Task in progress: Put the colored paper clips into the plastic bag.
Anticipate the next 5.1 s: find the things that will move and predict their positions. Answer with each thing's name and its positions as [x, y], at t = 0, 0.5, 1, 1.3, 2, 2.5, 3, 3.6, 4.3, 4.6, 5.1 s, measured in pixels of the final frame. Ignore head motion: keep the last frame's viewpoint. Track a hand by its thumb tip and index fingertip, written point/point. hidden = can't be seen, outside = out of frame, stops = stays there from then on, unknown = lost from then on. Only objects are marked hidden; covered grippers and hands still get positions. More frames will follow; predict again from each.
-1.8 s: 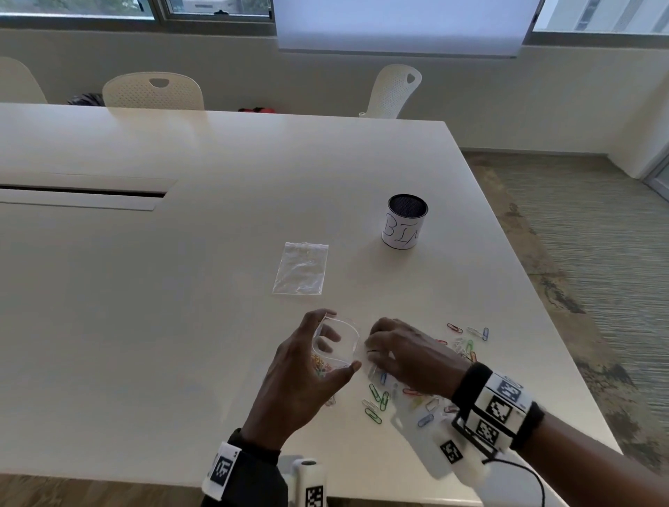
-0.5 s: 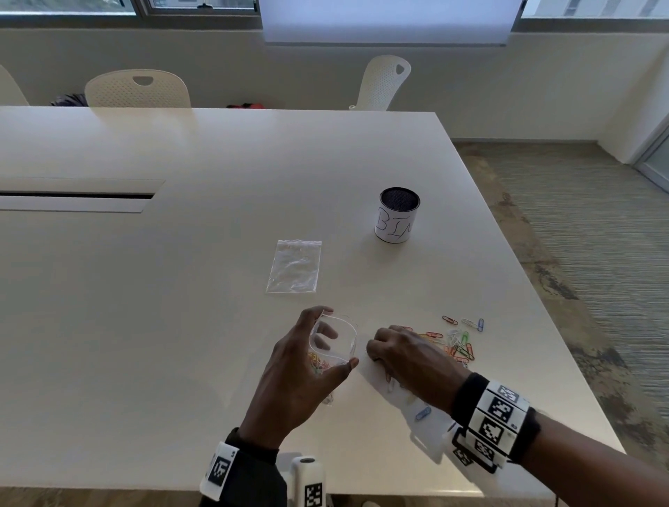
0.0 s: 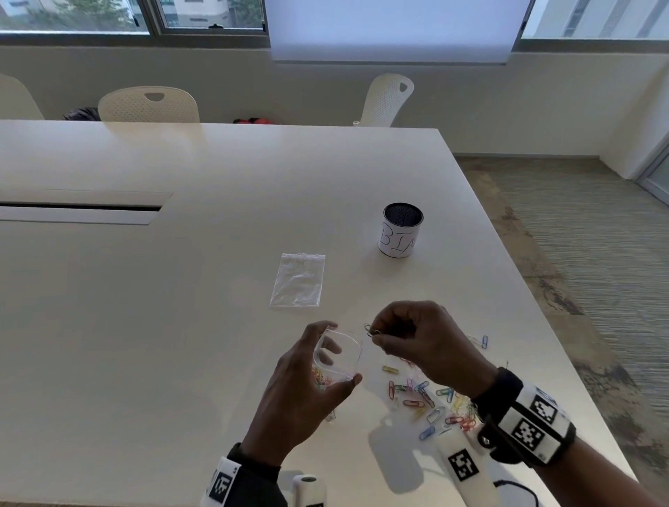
clear plastic zip bag: [336, 365] [331, 372] [344, 361] [351, 360] [348, 360] [347, 360] [343, 366] [352, 356] [355, 356] [354, 356] [349, 357]
left hand: [360, 380]/[339, 329] [362, 378]/[344, 335] [368, 375]/[348, 328] [373, 376]/[353, 325] [370, 374]/[350, 325] [369, 377]/[350, 327] [370, 375]/[354, 329] [373, 372]/[356, 324] stops
right hand: [374, 341]/[376, 336] [335, 345]/[331, 341] [407, 353]/[408, 322] [401, 402]/[404, 327] [406, 358]/[396, 363] [406, 349]/[404, 342] [344, 343]/[341, 336] [462, 312]/[454, 313] [454, 397]/[462, 345] [449, 408]/[457, 356] [440, 381]/[440, 365]

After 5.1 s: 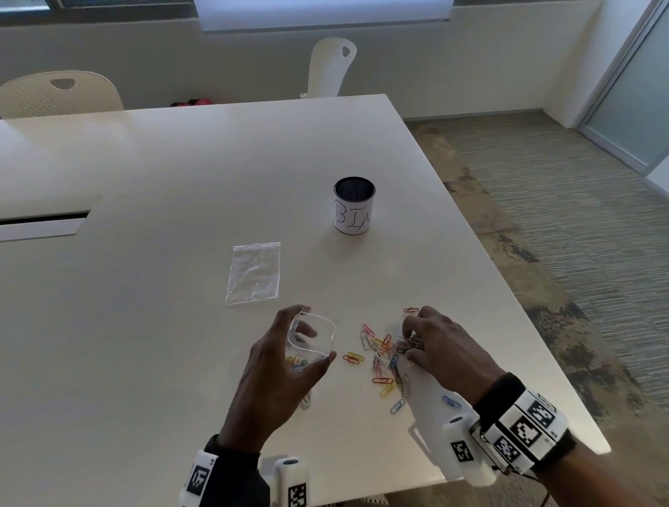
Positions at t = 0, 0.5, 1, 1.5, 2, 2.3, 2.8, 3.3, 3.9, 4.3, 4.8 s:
colored paper clips: [391, 361] [391, 361] [391, 361] [391, 361] [391, 361] [391, 361] [375, 375] [379, 365] [380, 359] [398, 363] [306, 344]
right hand: [406, 353]/[405, 337] [406, 330]/[403, 326] [330, 316]/[327, 308] [294, 332]/[289, 333] [363, 307]/[362, 295] [381, 368]/[372, 326] [345, 364]/[344, 352] [379, 366]/[358, 351] [378, 341]/[372, 346] [360, 319]/[357, 312] [300, 336]/[295, 338]

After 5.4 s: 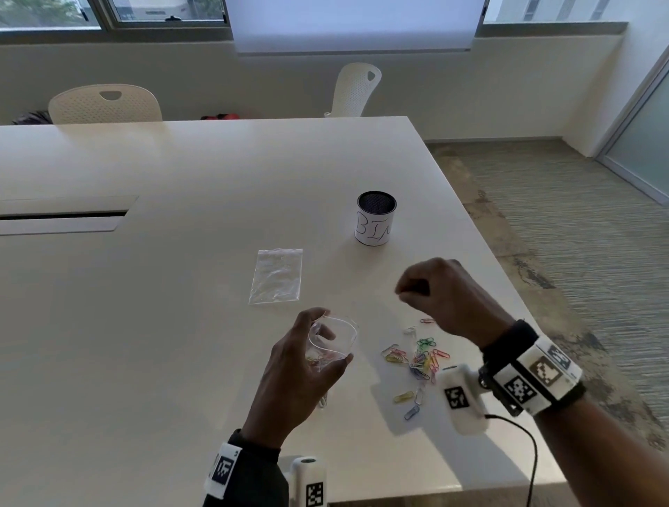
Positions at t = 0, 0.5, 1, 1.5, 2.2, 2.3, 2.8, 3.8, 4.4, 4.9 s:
colored paper clips: [417, 364] [417, 364] [405, 361] [411, 354] [330, 331] [326, 341] [413, 366] [403, 362] stops
right hand: [399, 296]/[395, 295] [406, 377]/[407, 337] [414, 354]/[409, 359] [409, 341]/[406, 334] [326, 331]/[322, 329] [332, 326]/[322, 320] [415, 360]/[419, 328] [399, 387]/[380, 344] [407, 354]/[404, 356] [345, 315]/[345, 313]

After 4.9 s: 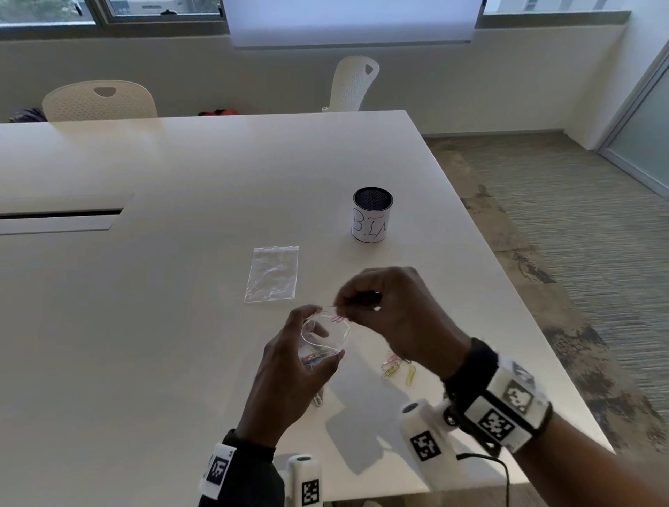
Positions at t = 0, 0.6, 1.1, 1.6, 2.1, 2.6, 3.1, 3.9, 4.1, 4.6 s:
colored paper clips: [397, 368] [397, 368] [397, 368] [397, 368] [393, 364] [385, 356] [394, 361] [394, 361] [394, 361] [389, 364]
right hand: [338, 314]/[338, 312] [319, 318]/[318, 321] [446, 382]/[447, 366] [415, 377]/[411, 377] [382, 383]/[385, 336] [388, 353]/[390, 357] [381, 315]/[385, 316] [375, 299]/[371, 298] [401, 342]/[402, 309] [393, 363]/[395, 369]

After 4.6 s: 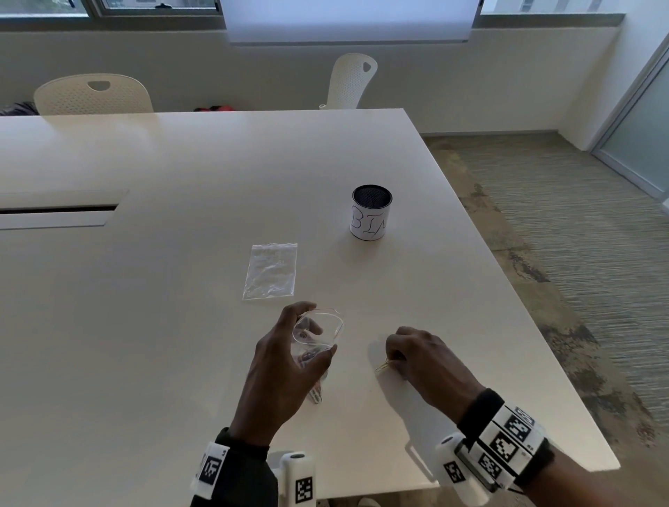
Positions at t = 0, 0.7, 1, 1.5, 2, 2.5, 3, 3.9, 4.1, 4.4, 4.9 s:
colored paper clips: [389, 362] [343, 306] [307, 334] [304, 377] stops
right hand: [393, 361]/[395, 366] [360, 312]/[365, 314] [318, 317]/[325, 326] [394, 317]/[388, 313] [402, 332]/[398, 331] [334, 307]/[343, 305] [390, 330]/[389, 325] [402, 368]/[399, 363] [404, 372]/[401, 366] [369, 331]/[369, 331] [365, 322]/[363, 321]

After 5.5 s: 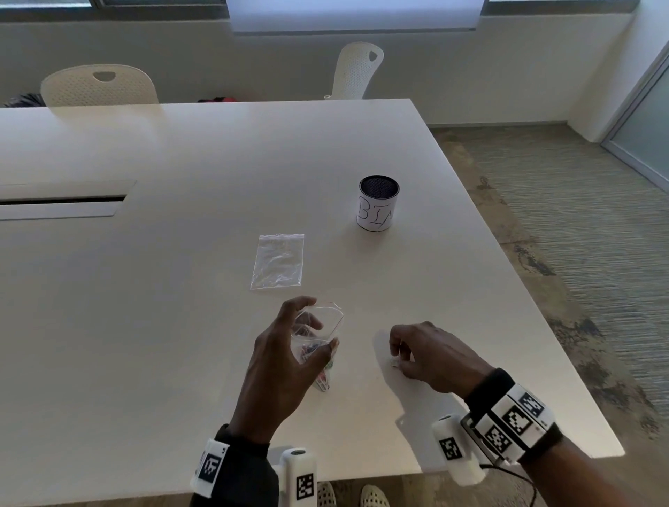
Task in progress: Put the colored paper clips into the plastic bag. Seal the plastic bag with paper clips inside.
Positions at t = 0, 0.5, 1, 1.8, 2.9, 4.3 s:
clear plastic zip bag: [317, 342] [318, 342] [312, 346] [324, 348] [368, 322] [363, 326]
colored paper clips: [318, 363] [320, 363] [319, 377] [325, 359] [371, 332] [363, 332]
left hand: [334, 344]/[317, 303] [336, 344]/[318, 303] [328, 349]/[315, 302] [299, 314]/[317, 310] [341, 312]/[337, 307] [374, 304]/[373, 300]
right hand: [398, 362]/[394, 356] [325, 305]/[328, 304] [307, 344]/[312, 324] [339, 332]/[338, 334] [390, 310]/[397, 309] [384, 303]/[386, 301]

